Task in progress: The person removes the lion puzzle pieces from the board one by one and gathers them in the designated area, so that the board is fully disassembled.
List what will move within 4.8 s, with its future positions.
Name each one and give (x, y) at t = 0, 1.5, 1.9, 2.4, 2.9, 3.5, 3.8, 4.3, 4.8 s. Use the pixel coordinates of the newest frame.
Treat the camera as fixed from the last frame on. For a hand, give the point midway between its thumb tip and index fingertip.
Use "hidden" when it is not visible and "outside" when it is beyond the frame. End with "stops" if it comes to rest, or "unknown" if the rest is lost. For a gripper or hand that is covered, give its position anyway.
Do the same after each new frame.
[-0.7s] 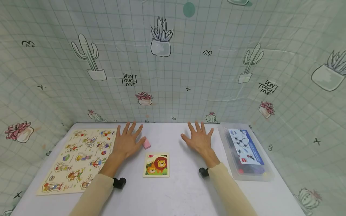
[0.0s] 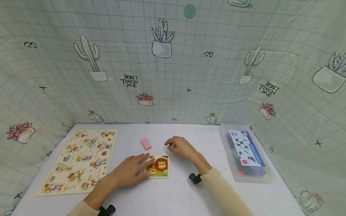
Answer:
right hand: (168, 146) (154, 157) stops

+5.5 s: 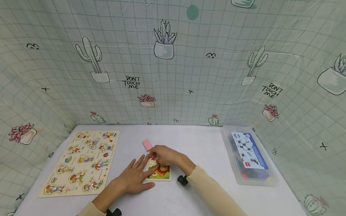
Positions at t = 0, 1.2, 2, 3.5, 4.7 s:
cream puzzle piece with red mark: (152, 160) (153, 159) (159, 154) (176, 162) (176, 163)
right hand: (155, 158) (154, 157) (161, 152) (178, 158) (178, 158)

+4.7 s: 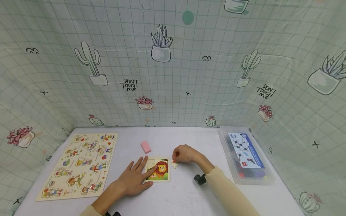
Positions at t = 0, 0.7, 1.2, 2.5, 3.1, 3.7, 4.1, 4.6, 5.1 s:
right hand: (176, 159) (176, 159) (175, 159) (158, 161) stops

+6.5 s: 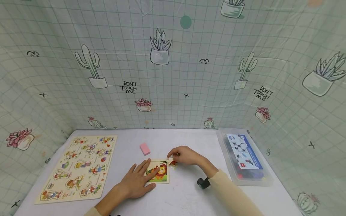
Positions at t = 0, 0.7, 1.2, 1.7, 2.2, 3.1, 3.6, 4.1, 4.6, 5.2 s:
cream puzzle piece with lion mane: (172, 161) (179, 163) stops
right hand: (172, 157) (180, 160) (183, 160) (183, 160) stops

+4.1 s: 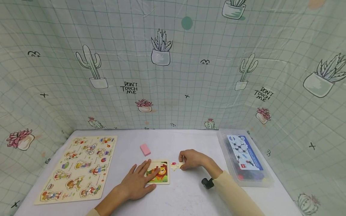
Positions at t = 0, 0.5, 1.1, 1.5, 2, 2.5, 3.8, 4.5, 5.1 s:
right hand: (182, 164) (182, 164) (182, 163) (182, 164) (176, 161) (165, 166) (164, 167) (163, 166) (162, 164)

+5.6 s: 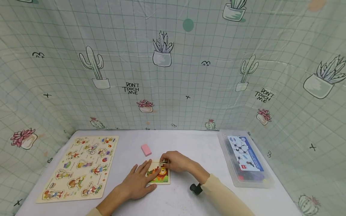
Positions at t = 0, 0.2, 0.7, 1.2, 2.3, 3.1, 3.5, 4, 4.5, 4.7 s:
puzzle piece with green leaves and mane: (165, 163) (166, 161) (178, 158) (188, 163) (192, 167) stops
right hand: (163, 163) (165, 161) (178, 157) (189, 159) (193, 163) (194, 161) (193, 162) (192, 162) stops

